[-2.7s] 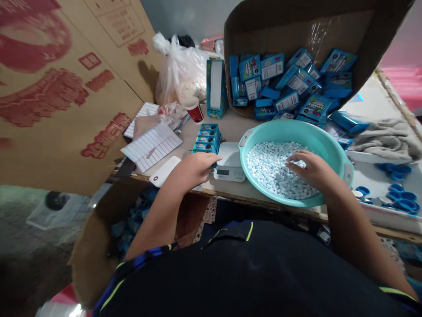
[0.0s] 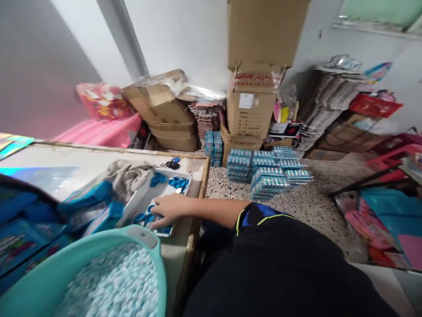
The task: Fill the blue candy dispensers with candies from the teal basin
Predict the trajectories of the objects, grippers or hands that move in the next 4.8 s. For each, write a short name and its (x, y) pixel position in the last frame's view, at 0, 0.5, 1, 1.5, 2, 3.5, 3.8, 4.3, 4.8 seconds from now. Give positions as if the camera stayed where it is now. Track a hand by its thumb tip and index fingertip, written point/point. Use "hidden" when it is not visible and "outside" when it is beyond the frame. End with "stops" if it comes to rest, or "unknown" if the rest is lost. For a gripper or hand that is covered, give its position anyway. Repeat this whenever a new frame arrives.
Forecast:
right hand: (147, 230)/(157, 215) (146, 224)/(161, 217) (153, 216)/(159, 209) (159, 199)/(159, 199) (150, 223)/(161, 218) (151, 232)/(162, 227) (145, 228)/(161, 223) (142, 227)/(162, 222) (112, 240)/(136, 259)

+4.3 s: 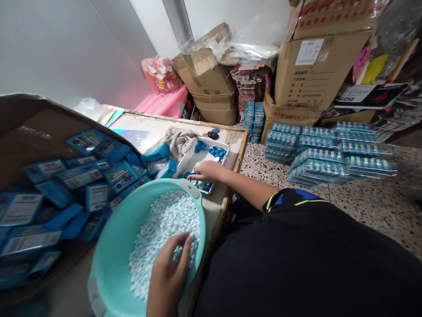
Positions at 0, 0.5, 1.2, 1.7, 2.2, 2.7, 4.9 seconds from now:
blue dispenser cap: hidden hidden (148, 267) (154, 273) outside outside outside
left hand: (191, 241)/(191, 238) (172, 252)/(168, 241) (166, 254)/(157, 250) (169, 259)/(168, 258) outside outside outside
right hand: (186, 179)/(201, 179) (167, 181)/(183, 198) (128, 262)/(164, 253) (132, 264)/(168, 250) (143, 260)/(164, 251) (143, 267)/(163, 258) (154, 281)/(157, 262)

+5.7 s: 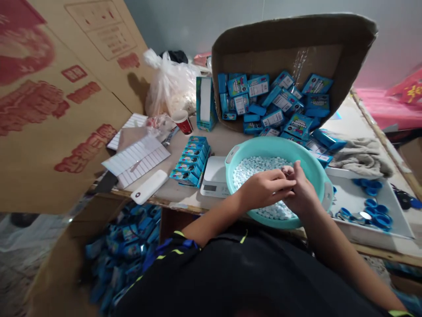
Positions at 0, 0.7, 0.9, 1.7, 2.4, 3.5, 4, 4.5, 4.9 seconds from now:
blue dispenser cap: hidden (258, 185) (193, 153) (198, 153) stops
left hand: (294, 198)/(296, 188) (257, 185)/(263, 182) (197, 153)/(200, 150) (203, 150)/(201, 142) (233, 205)/(236, 205) unknown
right hand: (295, 159)/(285, 175) (282, 167)/(284, 179) (265, 180)/(268, 188) (262, 182)/(265, 189) (261, 184)/(263, 191) unknown

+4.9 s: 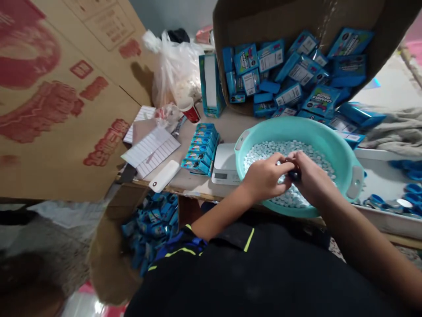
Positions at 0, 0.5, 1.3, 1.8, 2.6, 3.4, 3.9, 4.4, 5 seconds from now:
stack of teal display sleeves: (211, 84) (211, 84) (211, 84) (211, 84) (211, 84) (211, 84) (199, 77) (184, 70) (234, 100)
blue dispenser cap: (292, 173) (200, 151) (201, 156) (199, 157) (199, 157) (199, 157) hidden hidden hidden
blue dispenser cap: hidden (301, 170) (292, 168) (287, 168) (188, 164) (196, 165) hidden hidden hidden
left hand: (290, 179)/(295, 170) (214, 153)/(210, 156) (200, 158)/(194, 149) (196, 165)/(190, 161) (186, 166)/(192, 163) (178, 156)/(175, 154) unknown
right hand: (297, 150)/(289, 163) (303, 148)/(292, 154) (284, 161)/(280, 168) (286, 172)/(277, 168) (194, 167)/(192, 165) (259, 155)/(257, 159) (309, 160)/(312, 148) (307, 161)/(305, 158) (312, 163)/(305, 165)

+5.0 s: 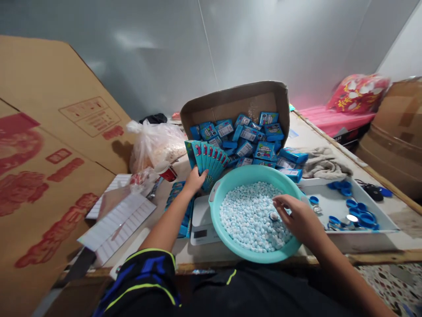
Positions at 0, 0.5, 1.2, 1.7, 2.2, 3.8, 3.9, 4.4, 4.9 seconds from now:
teal display sleeve: (193, 156) (178, 157) (167, 202) (170, 207) (174, 202) stops
blue candy dispenser: (265, 151) (265, 151) (265, 151) (265, 151) (265, 151) (260, 139) (256, 140) (240, 182) (242, 181)
silver-topped cap: (274, 217) (274, 217) (274, 217) (274, 217) (272, 215) hidden (292, 203) hidden hidden
left hand: (207, 171)/(206, 169) (197, 163)/(195, 164) (185, 206)/(184, 202) (180, 223)/(165, 215) (183, 220)/(176, 221) (268, 146)/(257, 137) (259, 145)/(251, 140) (242, 186)/(235, 173) (244, 189)/(241, 180)
right hand: (276, 204)/(273, 206) (275, 204)/(272, 206) (273, 207)/(272, 208) (273, 208)/(273, 208) (266, 226)/(267, 212) (275, 205)/(267, 198) (285, 201)/(277, 197) (286, 200)/(283, 186) (261, 238)/(253, 208)

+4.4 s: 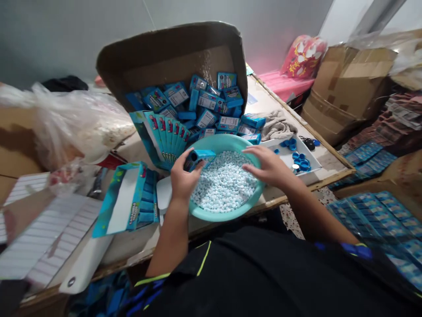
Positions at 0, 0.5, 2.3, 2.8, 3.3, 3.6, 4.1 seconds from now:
handful of pale candies: hidden hidden hidden (217, 160) (213, 148) (213, 148) hidden
left hand: (203, 162)/(193, 150) (206, 165)/(202, 156) (203, 164)/(198, 150) (204, 166)/(201, 150) (208, 170)/(209, 156) (209, 170)/(206, 157) (208, 167)/(202, 155)
right hand: (244, 167)/(242, 155) (227, 205)/(218, 181) unknown

